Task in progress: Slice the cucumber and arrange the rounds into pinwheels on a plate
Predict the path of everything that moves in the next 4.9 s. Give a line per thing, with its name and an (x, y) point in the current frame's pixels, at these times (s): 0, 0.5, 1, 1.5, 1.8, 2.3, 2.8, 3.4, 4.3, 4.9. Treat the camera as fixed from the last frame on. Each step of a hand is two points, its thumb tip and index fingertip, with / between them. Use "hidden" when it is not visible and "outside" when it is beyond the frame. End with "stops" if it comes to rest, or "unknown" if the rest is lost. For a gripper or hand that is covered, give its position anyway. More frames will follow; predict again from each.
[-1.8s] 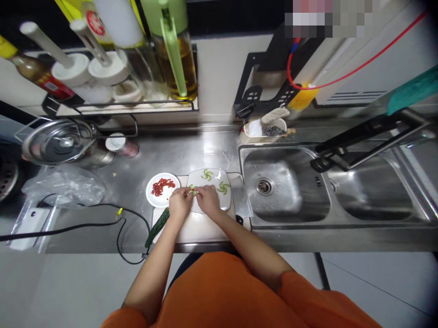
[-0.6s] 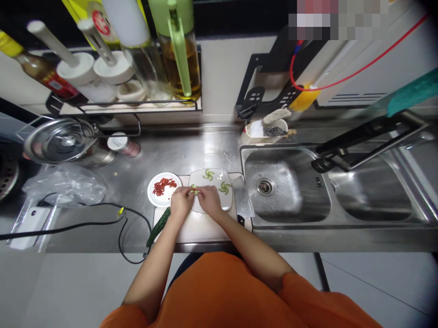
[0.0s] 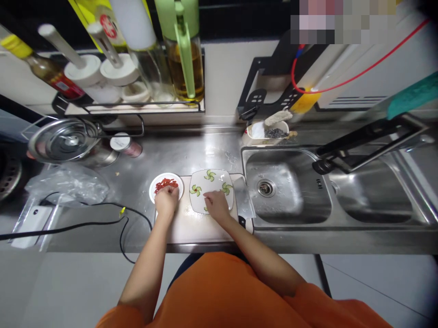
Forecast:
left hand: (175, 188)/(176, 191) (174, 194)/(172, 196) (179, 195)/(179, 193) (193, 199)/(195, 198) (198, 200)/(200, 199) (210, 193)/(209, 194) (206, 177)/(207, 176) (208, 176)/(210, 177) (207, 177)/(209, 177) (203, 180)/(205, 179)
right hand: (207, 198)/(203, 196) (207, 199)/(203, 198) (202, 197)/(199, 196) (200, 196)/(197, 198) (208, 194)/(203, 196) (216, 175)/(213, 177) (212, 175)/(210, 177) (213, 176)/(210, 177) (214, 178)/(210, 178) (212, 190)/(212, 190)

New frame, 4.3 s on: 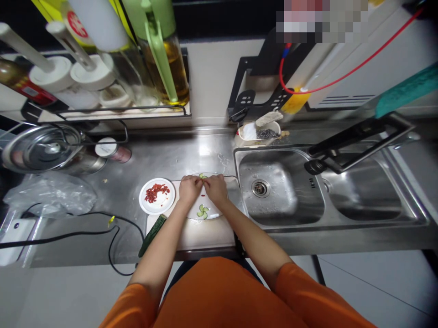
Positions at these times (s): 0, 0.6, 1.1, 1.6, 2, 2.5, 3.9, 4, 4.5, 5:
small red chili piece: (203, 195) (203, 195) (202, 196) (224, 194) (220, 192) stops
left hand: (199, 180)/(201, 181) (195, 185)/(197, 183) (195, 194)/(197, 192) (208, 196)/(209, 195) (214, 193)/(217, 192) stops
right hand: (205, 181)/(203, 181) (204, 194)/(204, 194) (204, 195)/(204, 196) (228, 195)/(226, 196) (223, 192)/(221, 193) stops

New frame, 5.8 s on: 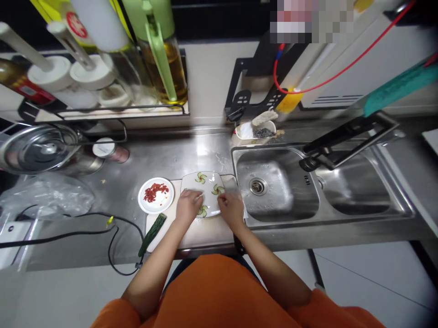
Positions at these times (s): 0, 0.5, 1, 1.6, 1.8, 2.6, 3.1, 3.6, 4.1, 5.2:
left hand: (201, 196)/(202, 193) (160, 194)/(160, 191) (159, 198)/(159, 198) (199, 212)/(200, 213) (200, 212)/(201, 213) (200, 212)/(201, 212) (199, 212)/(200, 212) (209, 190)/(208, 193) (212, 190)/(212, 191) (214, 190)/(215, 193)
right hand: (220, 197)/(218, 198) (207, 208)/(206, 210) (210, 208)/(209, 210) (211, 209)/(210, 211) (208, 211)/(208, 212) (206, 214)/(204, 211) (207, 212)/(205, 210) (216, 208)/(214, 206) (222, 201)/(220, 199) (221, 193)/(219, 190)

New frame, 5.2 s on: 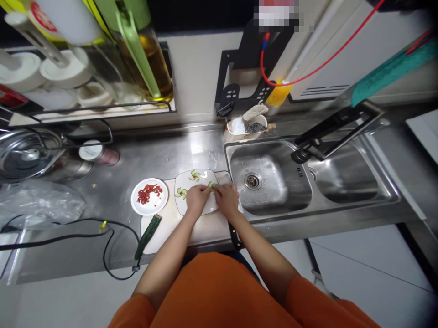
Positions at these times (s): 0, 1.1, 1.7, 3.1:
left hand: (209, 188)/(209, 190) (175, 206)/(174, 202) (181, 211)/(176, 205) (180, 212)/(178, 208)
right hand: (216, 189)/(213, 187) (224, 197)/(220, 194) (219, 211)/(215, 203) (215, 207)/(215, 201)

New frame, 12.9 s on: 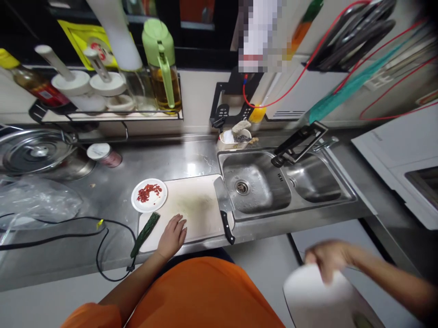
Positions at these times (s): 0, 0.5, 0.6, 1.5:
white plate with one cucumber slice: hidden (201, 164) (196, 160) (192, 163)

